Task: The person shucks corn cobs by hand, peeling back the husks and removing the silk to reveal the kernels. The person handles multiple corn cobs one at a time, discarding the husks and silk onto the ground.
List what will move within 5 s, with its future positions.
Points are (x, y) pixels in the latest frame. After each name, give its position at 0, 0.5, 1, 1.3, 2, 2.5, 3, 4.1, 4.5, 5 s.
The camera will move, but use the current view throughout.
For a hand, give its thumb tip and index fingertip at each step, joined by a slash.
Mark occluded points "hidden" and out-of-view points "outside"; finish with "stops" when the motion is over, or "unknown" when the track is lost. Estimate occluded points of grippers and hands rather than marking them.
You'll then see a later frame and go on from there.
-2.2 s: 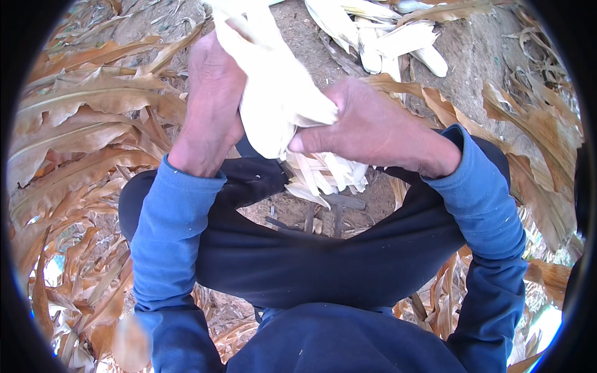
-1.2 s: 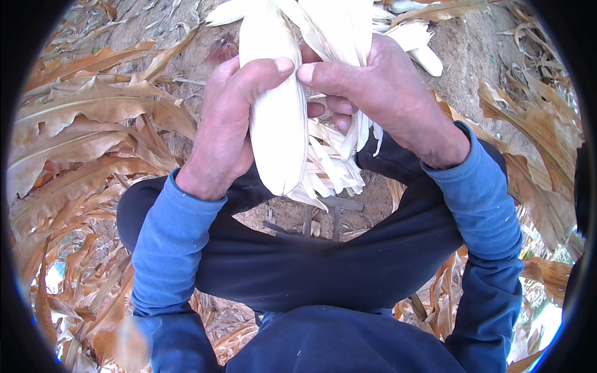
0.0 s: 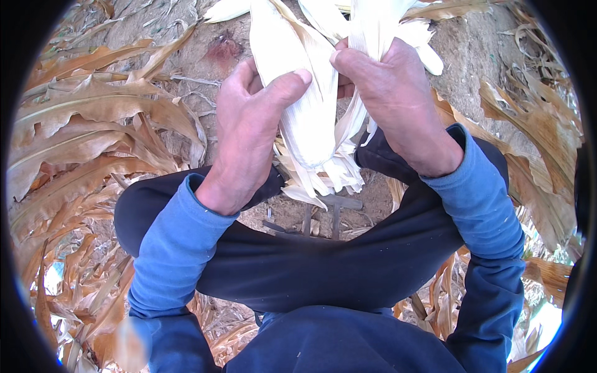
ear of corn: (294, 75) (290, 75) (296, 76) (297, 69) (205, 70) (282, 96) (282, 104) (295, 87) (290, 85) (173, 59)
bunch of white corn husks: (371, 42) (349, 42) (353, 44) (364, 42) (336, 47) (349, 49) (359, 47) (374, 45) (378, 48) (381, 49)
left hand: (304, 70)/(293, 57) (314, 76)/(280, 53) (322, 87)/(304, 59) (320, 72)/(306, 50) (175, 31)/(198, 27) (276, 53)/(305, 52) (270, 55)/(310, 55) (307, 66)/(304, 62) (304, 65)/(304, 59) (155, 28)/(173, 28)
right hand: (333, 56)/(325, 59) (313, 50)/(313, 56) (329, 64)/(325, 65) (328, 53)/(319, 53) (312, 69)/(319, 93) (301, 71)/(302, 79) (315, 60)/(320, 75) (339, 48)/(327, 62) (342, 49)/(329, 46) (363, 22)/(339, 47)

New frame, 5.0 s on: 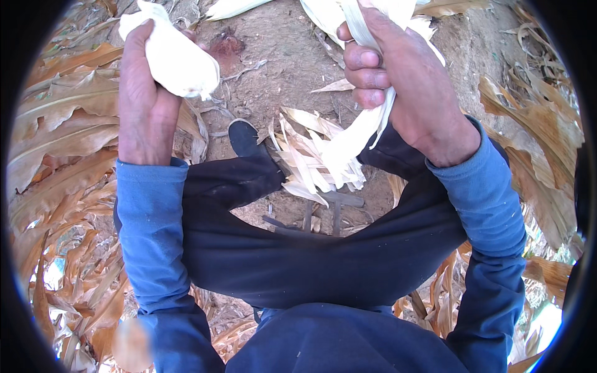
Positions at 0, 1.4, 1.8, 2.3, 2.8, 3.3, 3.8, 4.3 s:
ear of corn: (174, 56) (245, 75) (272, 81) (289, 73) (282, 76) (289, 82) (279, 81) (281, 85)
bunch of white corn husks: (375, 42) (340, 50) (367, 53) (340, 51) (343, 52) (350, 48) (334, 53) (336, 53)
left hand: (156, 26)/(175, 26) (230, 32)/(250, 38) (265, 34)/(286, 51) (284, 55)/(299, 46) (293, 66)/(295, 58) (304, 63)/(297, 55) (297, 60)/(281, 52) (301, 61)/(282, 52)
right hand: (356, 16)/(334, 41) (313, 64)/(309, 88) (335, 28)/(326, 52) (297, 78)/(303, 76) (310, 76)/(308, 77) (321, 64)/(320, 77) (309, 79)/(313, 79) (313, 77)/(319, 82)

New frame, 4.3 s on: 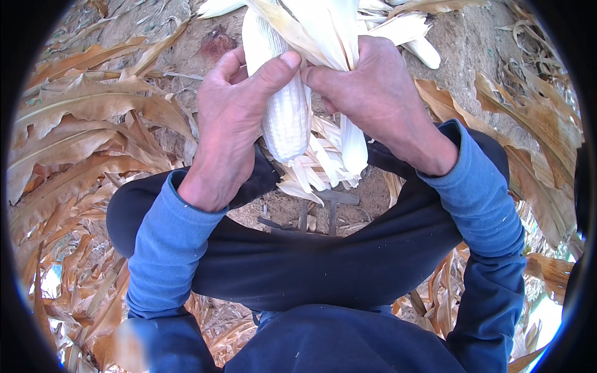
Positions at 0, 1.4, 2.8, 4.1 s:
ear of corn: (278, 82) (286, 95) (289, 90) (262, 92)
bunch of white corn husks: (336, 48) (346, 46) (355, 46) (329, 69)
left hand: (300, 56)/(279, 46) (284, 70)/(300, 64) (293, 69)/(298, 51) (248, 37)/(265, 43)
right hand: (311, 73)/(318, 78) (317, 61)/(304, 68) (315, 52)/(309, 61) (312, 62)/(310, 86)

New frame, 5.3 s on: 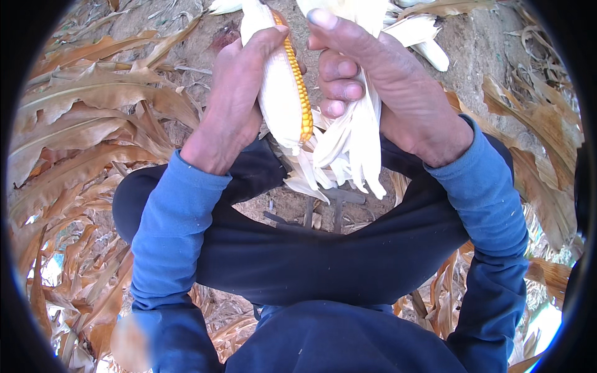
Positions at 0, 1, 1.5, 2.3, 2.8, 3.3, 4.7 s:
ear of corn: (279, 79) (284, 58) (291, 60) (292, 61) (298, 61) (292, 58) (268, 63)
bunch of white corn husks: (359, 65) (359, 47) (359, 46) (364, 47) (364, 44) (366, 40) (384, 40)
left hand: (280, 33)/(293, 38) (292, 30)/(293, 23) (293, 28)/(294, 20) (295, 29)/(292, 19) (283, 40)/(298, 26) (297, 42)/(292, 24) (261, 29)/(270, 25)
right hand: (322, 27)/(318, 62) (311, 66)/(319, 60) (315, 54)/(318, 51) (317, 54)/(319, 44) (322, 47)/(321, 36) (313, 54)/(316, 40) (347, 35)/(334, 30)

